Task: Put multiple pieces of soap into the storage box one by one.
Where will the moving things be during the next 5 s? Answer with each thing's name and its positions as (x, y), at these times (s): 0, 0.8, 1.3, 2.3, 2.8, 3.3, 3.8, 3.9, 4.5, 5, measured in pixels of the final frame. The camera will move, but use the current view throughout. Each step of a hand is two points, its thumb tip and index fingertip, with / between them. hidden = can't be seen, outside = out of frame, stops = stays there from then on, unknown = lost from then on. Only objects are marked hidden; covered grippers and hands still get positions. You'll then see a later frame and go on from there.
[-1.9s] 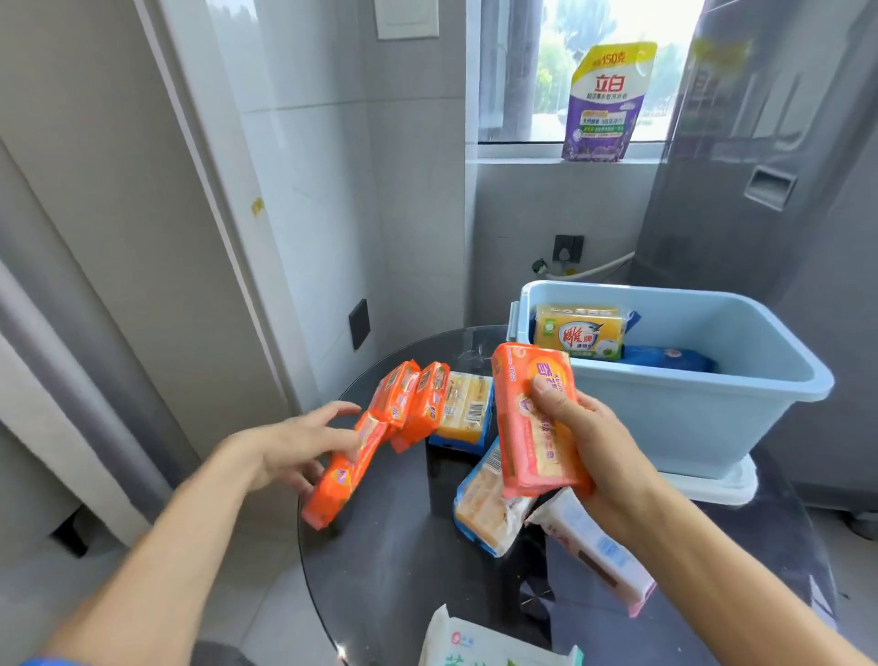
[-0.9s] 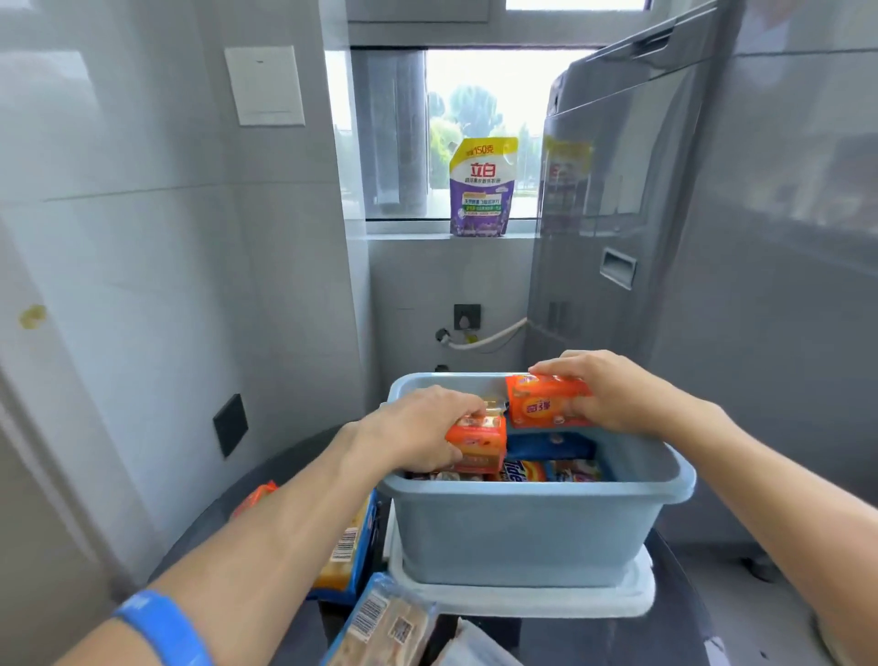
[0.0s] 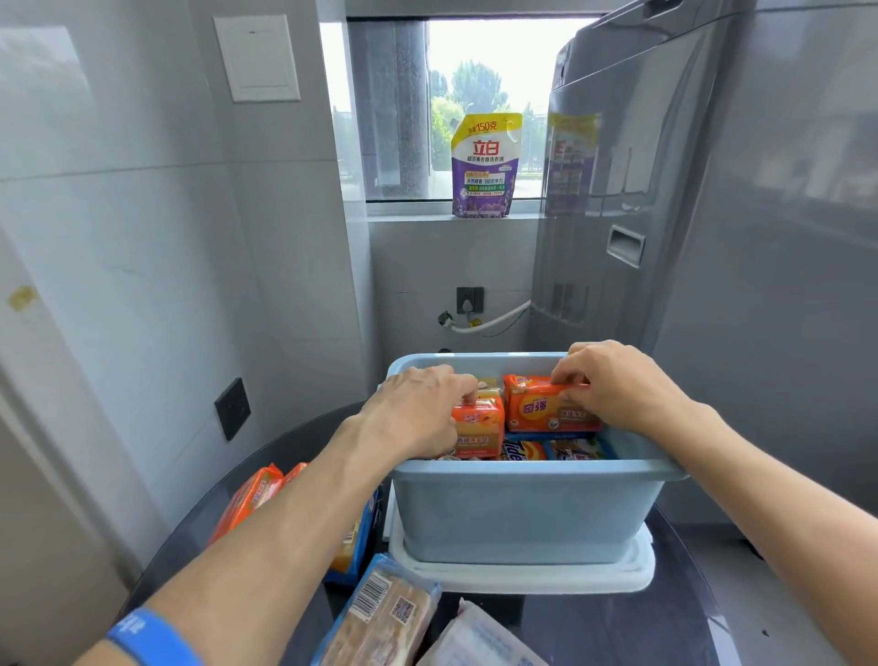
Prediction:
orange soap bar: (473, 426) (459, 409) stops
orange soap bar: (247, 501) (274, 554) (249, 522) (227, 543) (247, 416) (475, 415) (470, 433) (472, 436) (469, 433) (458, 432)
yellow soap in blue-edged wrapper: (351, 544) (351, 544) (317, 529) (270, 545) (507, 393) (617, 377) (560, 367) (562, 403) (543, 421) (563, 432)
left hand: (454, 417)/(475, 390) (302, 476)/(292, 446) (286, 529)/(252, 488) (238, 525)/(260, 522) (266, 380)/(281, 372) (479, 433)/(490, 378) (437, 420)/(473, 397) (433, 424)/(469, 403) (430, 421)/(465, 403) (348, 430)/(359, 374)
right hand: (561, 388)/(546, 379) (400, 511)/(380, 506) (315, 564)/(303, 527) (291, 547)/(227, 530) (537, 374)/(469, 349) (610, 375)/(585, 357) (552, 400)/(540, 342) (557, 426)/(537, 374) (545, 414)/(528, 394) (476, 457)/(450, 436)

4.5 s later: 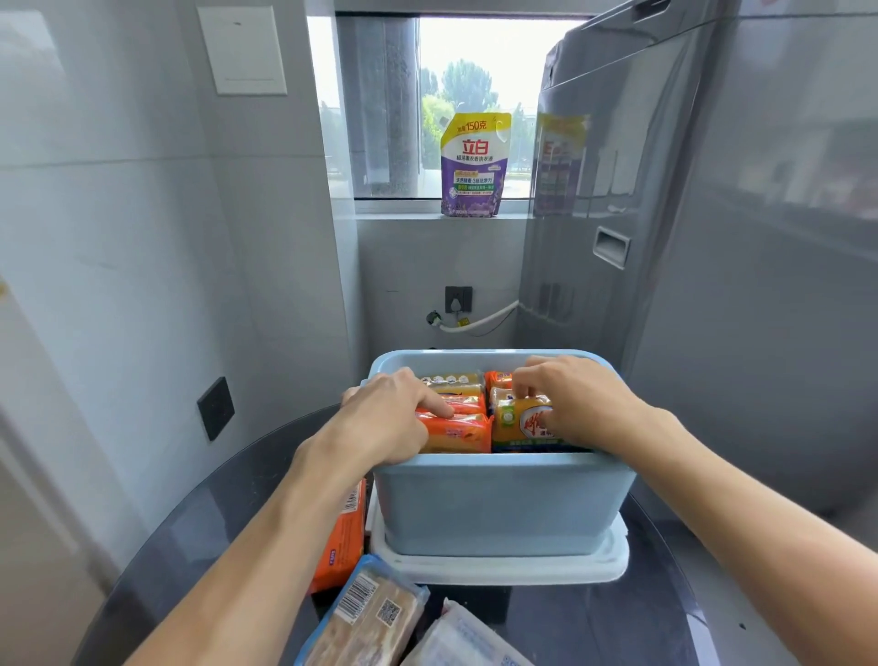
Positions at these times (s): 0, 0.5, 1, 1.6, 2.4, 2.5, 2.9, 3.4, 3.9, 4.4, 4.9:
orange soap bar: (342, 538) (342, 538) (335, 509) (265, 478) (462, 427) (457, 433) (469, 451) (463, 451) (471, 450) (432, 488) (432, 488)
yellow soap in blue-edged wrapper: (528, 420) (547, 431) stops
beige soap in clear wrapper: (365, 618) (365, 618) (365, 618) (338, 609) (658, 380) (670, 380) (564, 360) (566, 422) (529, 426) (538, 427) hidden
left hand: (416, 421)/(451, 402) (332, 430)/(343, 374) (365, 534)/(359, 523) (262, 469)/(291, 454) (461, 442)/(467, 407) (446, 440)/(463, 409) (446, 424)/(444, 441) (464, 435)/(427, 463) (458, 434)/(428, 468) (442, 452)/(429, 470) (440, 477)/(425, 458)
right hand: (530, 413)/(514, 393) (461, 457)/(434, 435) (407, 620)/(359, 572) outside/(325, 591) (670, 362)/(632, 348) (681, 362)/(648, 344) (558, 369)/(546, 340) (550, 427)/(522, 400) (538, 424)/(566, 411) (569, 421)/(565, 424) outside

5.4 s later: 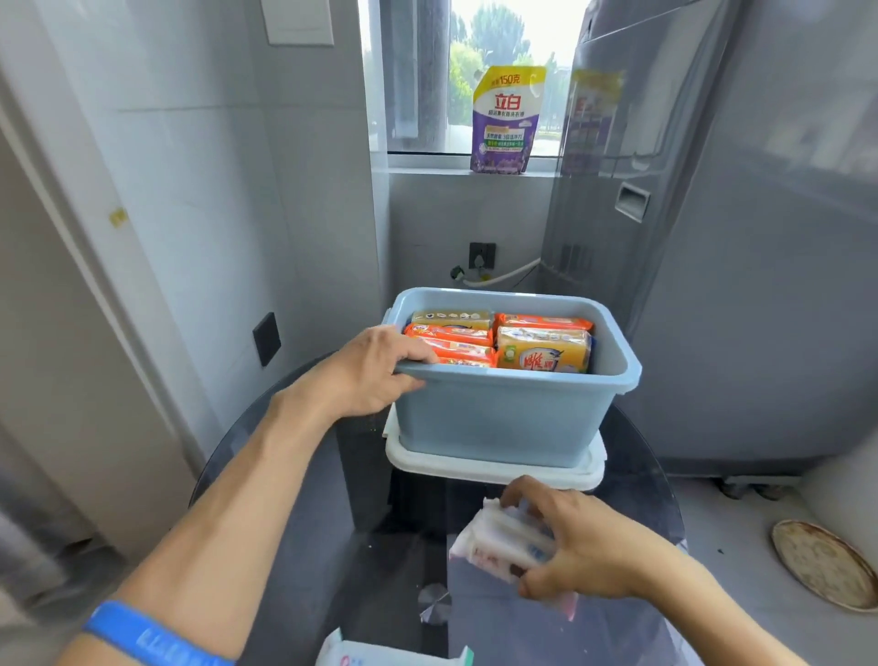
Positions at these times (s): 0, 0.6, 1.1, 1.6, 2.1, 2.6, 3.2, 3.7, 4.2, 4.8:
beige soap in clear wrapper: hidden hidden (542, 387) (545, 388) (529, 380) (505, 376) (487, 344) (518, 349) (519, 365) (519, 365)
white rose-print soap: (512, 549) (633, 371) (664, 345) (666, 343) (655, 312) (553, 312) (530, 337) (512, 350) (522, 341) (497, 398)
light blue storage box: (505, 382) (486, 388) (478, 389) stops
left hand: (423, 382)/(444, 370) (529, 364)/(500, 401) (520, 395)/(535, 385) (515, 399)/(528, 399) (516, 358)/(519, 357) (500, 350)/(517, 343) (488, 357)/(496, 345) (489, 335)/(497, 337) (527, 408)/(495, 393) (486, 416)/(491, 390)
right hand: (524, 590)/(506, 510) (661, 374)/(591, 368) (689, 343)/(632, 332) (688, 345)/(635, 333) (698, 322)/(630, 312) (551, 329)/(523, 328) (539, 377)/(522, 347) (527, 361)/(537, 384) (527, 364)/(552, 410) (521, 409)/(536, 392)

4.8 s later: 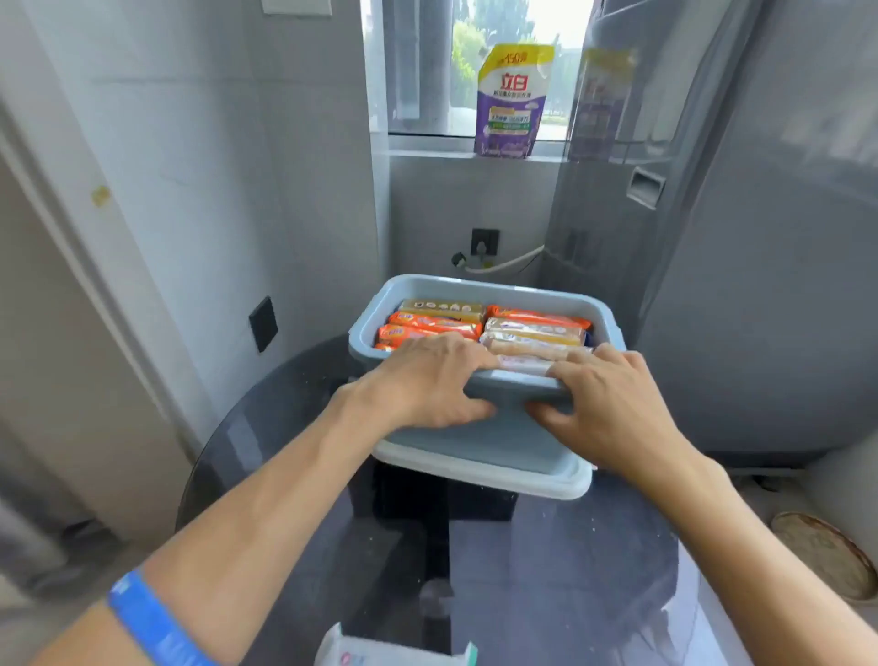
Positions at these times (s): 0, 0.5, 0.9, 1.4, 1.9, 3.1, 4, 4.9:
white rose-print soap: (525, 365) (525, 365) (525, 365) (525, 365) (525, 365) (444, 433) hidden hidden
white and green soap: (395, 652) outside (615, 544) (586, 347) (518, 346) (471, 358) (408, 358) (388, 370)
light blue storage box: (483, 382) (497, 379) (474, 396) (451, 410) (460, 412) (467, 408) stops
white box lid with handle: (480, 471) (480, 471) (443, 488) (483, 536) (465, 530) (454, 543) stops
left hand: (494, 407)/(499, 380) (483, 400)/(493, 379) (424, 413)/(441, 417) (462, 410)/(446, 431) (409, 387)/(435, 391) (430, 400)/(406, 358) (410, 350)/(417, 353) (419, 297)/(413, 321)
right hand: (530, 400)/(545, 383) outside/(340, 629) (608, 540)/(546, 449) (593, 327)/(536, 318) (495, 328)/(469, 336) (465, 351)/(476, 336) (387, 375)/(423, 367) (369, 391)/(379, 350)

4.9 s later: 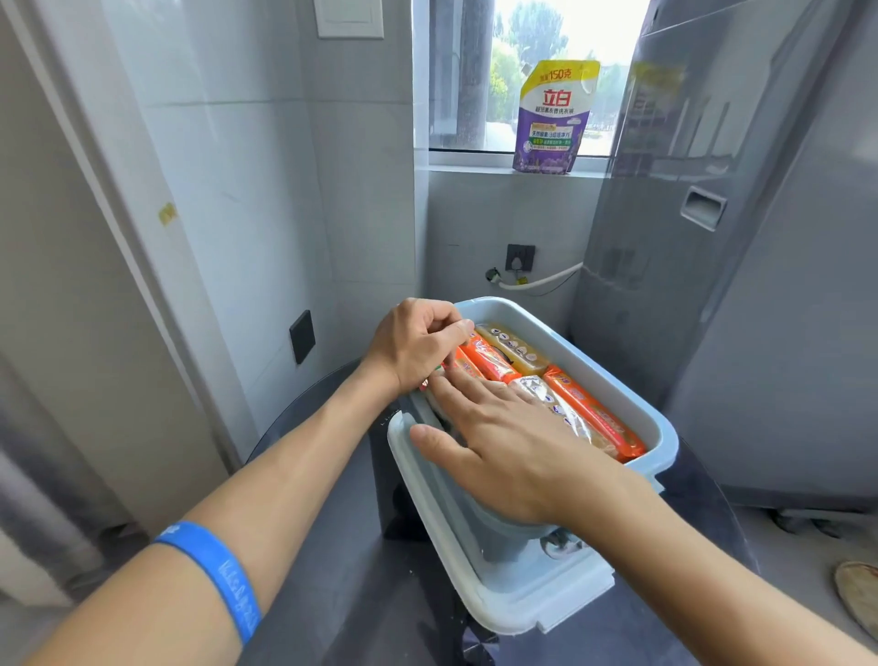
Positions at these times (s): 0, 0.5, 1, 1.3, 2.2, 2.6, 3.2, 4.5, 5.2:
beige soap in clear wrapper: (567, 444) (567, 444) (539, 433) (524, 427) (520, 422) (530, 436) (647, 385) stops
white rose-print soap: hidden (534, 480) (534, 480) (517, 467) (528, 478) (530, 487) (652, 401) stops
white and green soap: (436, 398) (481, 438) (500, 443) (491, 437) (493, 464) (498, 483) (508, 469) (658, 413) (658, 413)
light blue storage box: (528, 433) (528, 433) (528, 433) (528, 433) (528, 433) (528, 433) (551, 460) (510, 362) (444, 414)
left hand: (467, 322)/(460, 347) (466, 363)/(449, 384) (514, 464)/(486, 381) (489, 462)/(464, 400) (507, 468)/(503, 433) (512, 491)/(482, 443) (462, 409)/(485, 401) (557, 425)/(507, 400) (511, 448)/(462, 421)
right hand: (421, 422)/(427, 377) (516, 443)/(476, 417) (507, 490)/(447, 379) (517, 492)/(451, 385) (531, 491)/(469, 403) (526, 514)/(461, 410) (571, 488)/(537, 467) (612, 378)/(600, 319) (562, 417)/(562, 395)

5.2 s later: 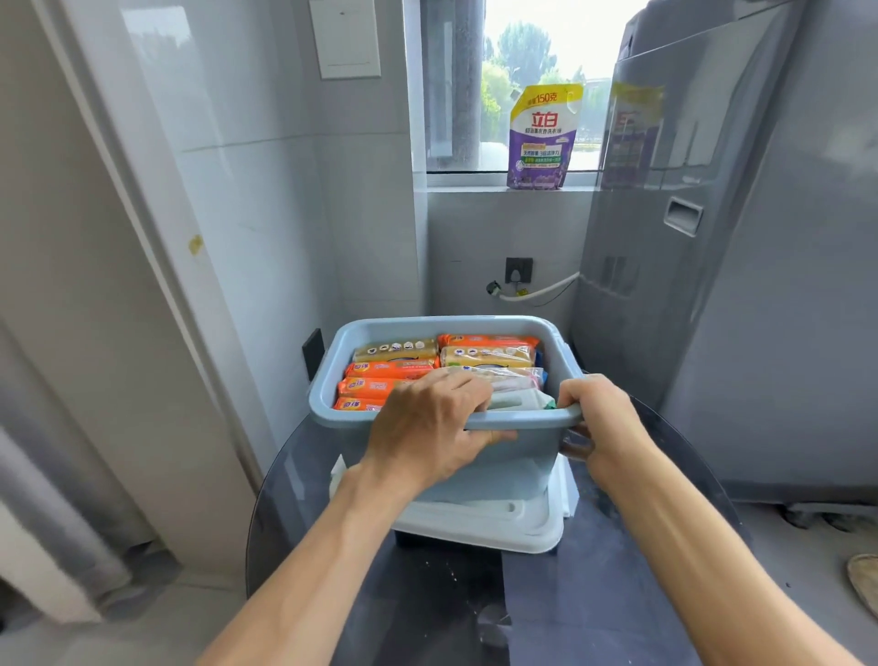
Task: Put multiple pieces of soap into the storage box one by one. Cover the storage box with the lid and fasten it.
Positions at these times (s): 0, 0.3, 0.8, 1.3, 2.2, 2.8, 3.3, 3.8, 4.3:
light blue storage box: (450, 409) (450, 411) (545, 381) (582, 405) (568, 405) (516, 434) stops
white box lid with handle: (460, 511) (460, 511) (460, 511) (459, 481) (343, 237) (541, 350) (520, 359) (524, 361) (528, 357)
left hand: (512, 439)/(467, 416) (342, 369)/(342, 377) (448, 333)/(459, 344) (381, 443)/(344, 437) (268, 270)/(244, 258) (417, 344)/(423, 352) (408, 349)/(412, 355) (407, 348)/(391, 364) (428, 370)/(406, 341)
right hand: (557, 412)/(557, 392) (558, 410)/(568, 396) (667, 395)/(667, 382) (699, 412)/(690, 400) (673, 408)/(686, 407) (647, 350)/(638, 352) (614, 384)/(641, 356) (616, 382)/(609, 352) (606, 387)/(635, 344)

